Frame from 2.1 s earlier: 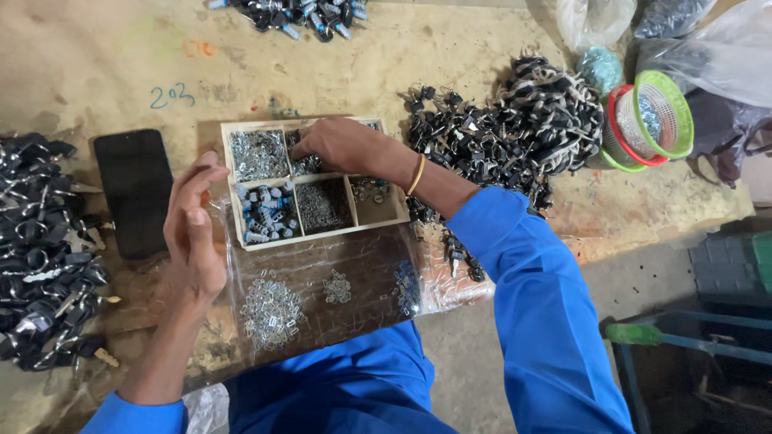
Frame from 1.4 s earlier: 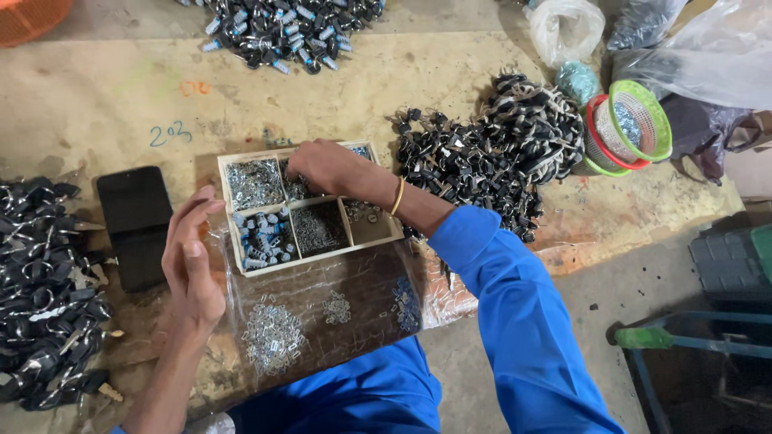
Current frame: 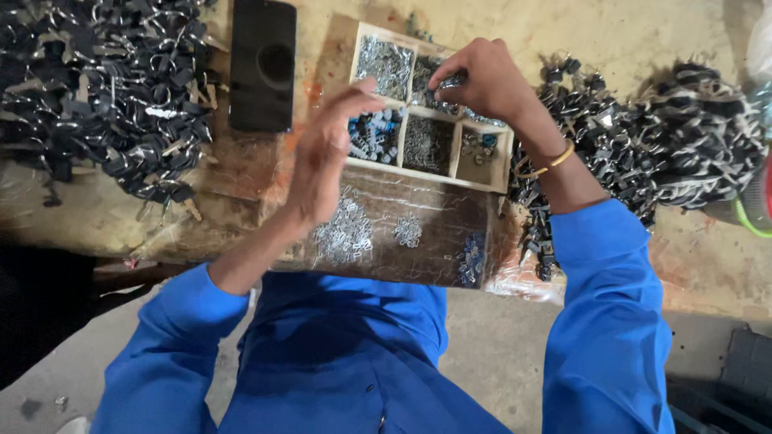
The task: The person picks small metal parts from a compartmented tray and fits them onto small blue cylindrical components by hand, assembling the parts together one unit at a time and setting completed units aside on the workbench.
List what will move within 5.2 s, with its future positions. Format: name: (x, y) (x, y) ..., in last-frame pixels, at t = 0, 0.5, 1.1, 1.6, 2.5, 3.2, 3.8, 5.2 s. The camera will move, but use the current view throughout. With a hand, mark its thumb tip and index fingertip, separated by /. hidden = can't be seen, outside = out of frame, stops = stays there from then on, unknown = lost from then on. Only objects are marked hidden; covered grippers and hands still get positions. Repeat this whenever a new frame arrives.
pinch of small metal wafers: (451, 82) (427, 217) (429, 229) (429, 216) hidden hidden hidden hidden
left hand: (337, 133)/(379, 108) (387, 220)/(405, 170) (417, 213)/(434, 172) (422, 198)/(440, 158) (426, 196)/(446, 156) (419, 184)/(446, 151) (428, 184)/(451, 150) (436, 48)/(451, 36)
right hand: (431, 95)/(423, 79) (424, 232)/(409, 221) (427, 242)/(417, 223) (451, 205)/(440, 193) (415, 255)/(425, 200) (432, 238)/(436, 222) (422, 247)/(440, 199) (515, 90)/(501, 53)

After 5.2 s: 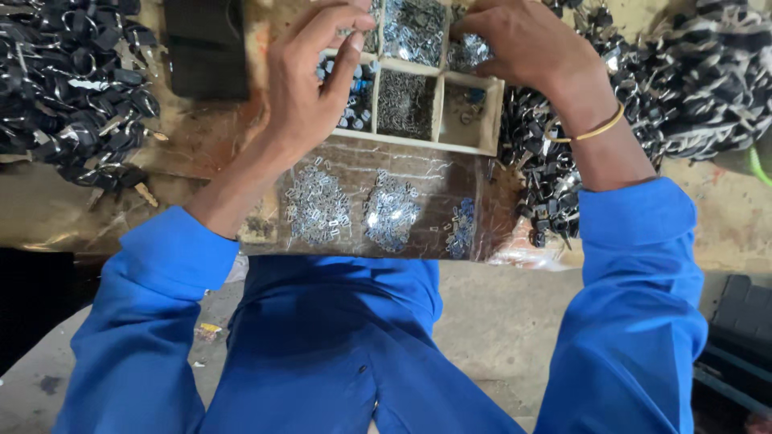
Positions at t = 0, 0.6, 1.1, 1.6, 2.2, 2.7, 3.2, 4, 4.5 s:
pinch of small metal wafers: (470, 51) (455, 46) (459, 50) (467, 45) (494, 26) hidden hidden (461, 222) (462, 217)
left hand: (358, 35)/(371, 20) (365, 11)/outside (402, 11)/outside (382, 76)/(419, 70) (434, 218)/(450, 174) (455, 243)/(474, 192) (418, 217)/(438, 167) (440, 215)/(454, 164) (443, 228)/(458, 169)
right hand: (472, 71)/(452, 27) (458, 65)/(435, 28) (450, 62)/(430, 28) (460, 49)/(443, 25) (468, 33)/(463, 8) unknown

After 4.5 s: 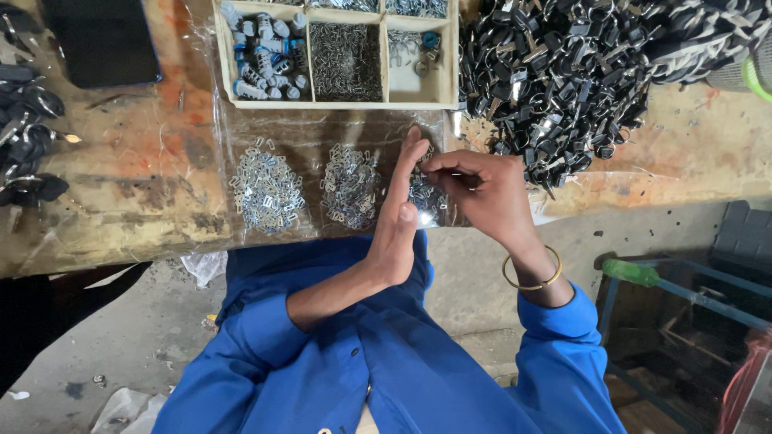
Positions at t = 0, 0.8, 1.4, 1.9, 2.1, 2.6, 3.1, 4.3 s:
black-headed key set: hidden hidden hidden hidden hidden hidden (495, 114) (382, 113)
left hand: (406, 208)/(420, 140) (375, 196)/(398, 133) (371, 199)/(396, 132) (237, 221)/(287, 138) (183, 208)/(228, 118) (138, 73)/(178, 8) outside (287, 54)/(275, 56)
right hand: (440, 177)/(429, 163) (399, 218)/(405, 170) (437, 192)/(428, 142) (447, 194)/(454, 148) (412, 223)/(437, 168) (441, 169)/(441, 139) (470, 99)/(476, 86) (389, 116)/(396, 99)

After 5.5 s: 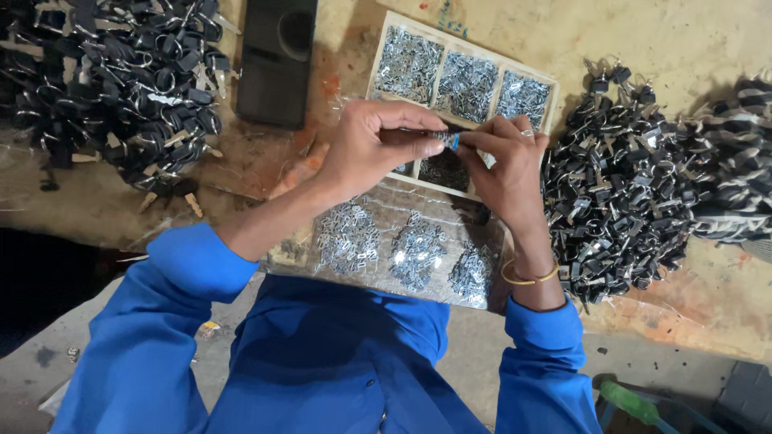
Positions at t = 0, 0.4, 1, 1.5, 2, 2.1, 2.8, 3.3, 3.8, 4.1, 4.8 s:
blue-tipped lock cylinder: (445, 140) (448, 138) (441, 144) (444, 138) (444, 140) (440, 142) (443, 145) (437, 151) (437, 149) (437, 152) (435, 155)
left hand: (435, 146)/(441, 123) (437, 150)/(440, 129) (439, 155)/(437, 136) (437, 151)/(436, 132) (438, 155)/(436, 135) (438, 155)/(436, 135) (438, 159)/(434, 139) (438, 160)/(433, 143) (436, 159)/(432, 143) (435, 161)/(432, 145) (433, 163)/(429, 153)
right hand: (456, 151)/(460, 140) (462, 147)/(466, 134) (455, 146)/(452, 134) (450, 154)/(457, 141) (462, 137)/(470, 135) (455, 145)/(458, 138) (456, 142)/(466, 136) (447, 148)/(447, 141) (444, 158)/(449, 141) (453, 146)/(453, 144) (441, 153)/(442, 149)

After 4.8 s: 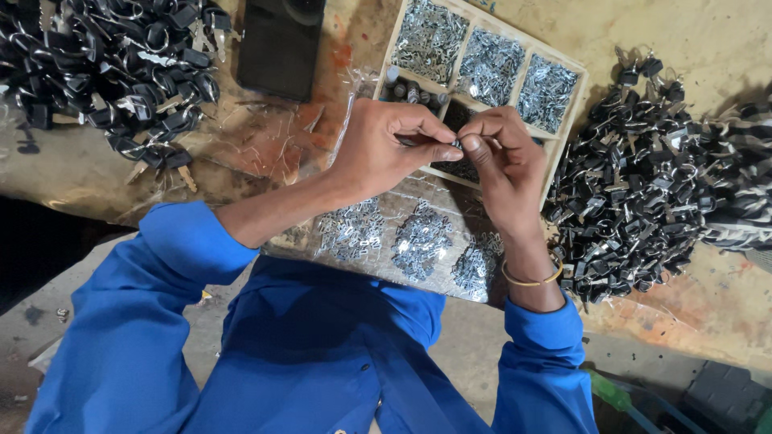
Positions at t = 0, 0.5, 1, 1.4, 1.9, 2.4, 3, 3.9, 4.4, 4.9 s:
blue-tipped lock cylinder: (457, 142) (460, 145) (460, 145) (458, 147) (461, 150) (461, 147) (455, 183) (375, 308) stops
black-headed key set: (489, 208) (489, 208) (489, 208) (489, 208) (489, 208) (489, 208) (484, 221) (480, 226) stops
left hand: (454, 151)/(451, 140) (450, 152)/(449, 138) (451, 153)/(450, 139) (454, 156)/(450, 140) (450, 160)/(446, 145) (450, 156)/(446, 144) (441, 194)/(437, 180) (370, 316)/(368, 301) (374, 312)/(370, 296) (374, 311)/(370, 296)
right hand: (464, 140)/(465, 136) (478, 142)/(514, 104) (475, 144)/(522, 107) (473, 147)/(517, 116) (477, 149)/(511, 122) (491, 158)/(480, 127) (479, 241)/(483, 230) (408, 314)/(414, 309) (422, 310)/(433, 311) (396, 303)/(407, 304)

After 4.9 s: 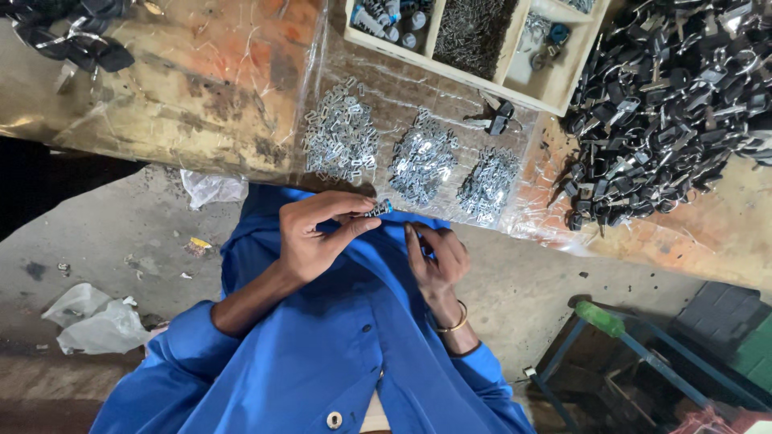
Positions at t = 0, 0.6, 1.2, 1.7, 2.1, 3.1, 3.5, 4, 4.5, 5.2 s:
left hand: (378, 217)/(373, 200) (382, 217)/(375, 198) (381, 218)/(374, 200) (385, 218)/(379, 199) (384, 219)/(379, 199) (383, 224)/(377, 206) (383, 222)/(376, 204) (383, 221)/(376, 204) (386, 232)/(381, 216) (372, 219)/(364, 197)
right hand: (402, 213)/(415, 211) (415, 212)/(419, 207) (429, 218)/(409, 216) (421, 220)/(422, 216) (401, 215)/(426, 204) (420, 217)/(428, 213) (426, 213)/(437, 217) (403, 217)/(410, 216) (398, 231)/(409, 225) (425, 222)/(452, 198)

